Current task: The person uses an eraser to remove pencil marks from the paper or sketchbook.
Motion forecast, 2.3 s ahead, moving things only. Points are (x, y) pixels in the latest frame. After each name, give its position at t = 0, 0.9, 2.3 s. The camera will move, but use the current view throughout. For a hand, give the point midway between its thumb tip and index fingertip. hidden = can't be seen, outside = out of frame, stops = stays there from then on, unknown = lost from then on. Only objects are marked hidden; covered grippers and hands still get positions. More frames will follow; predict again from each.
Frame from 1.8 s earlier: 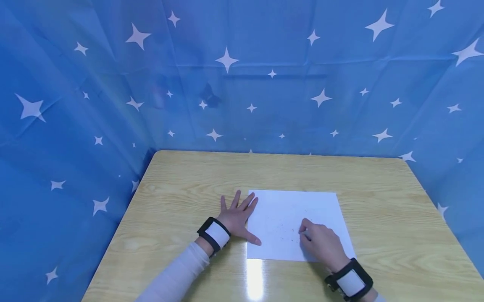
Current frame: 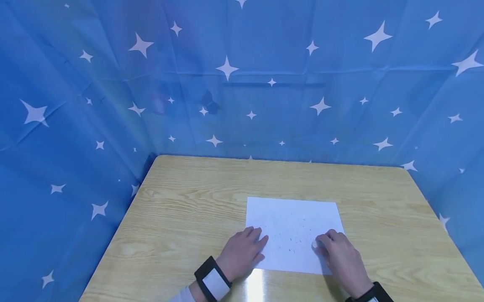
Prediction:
small white eraser: (317, 246) (356, 179) hidden
right hand: (316, 243) (347, 178) unknown

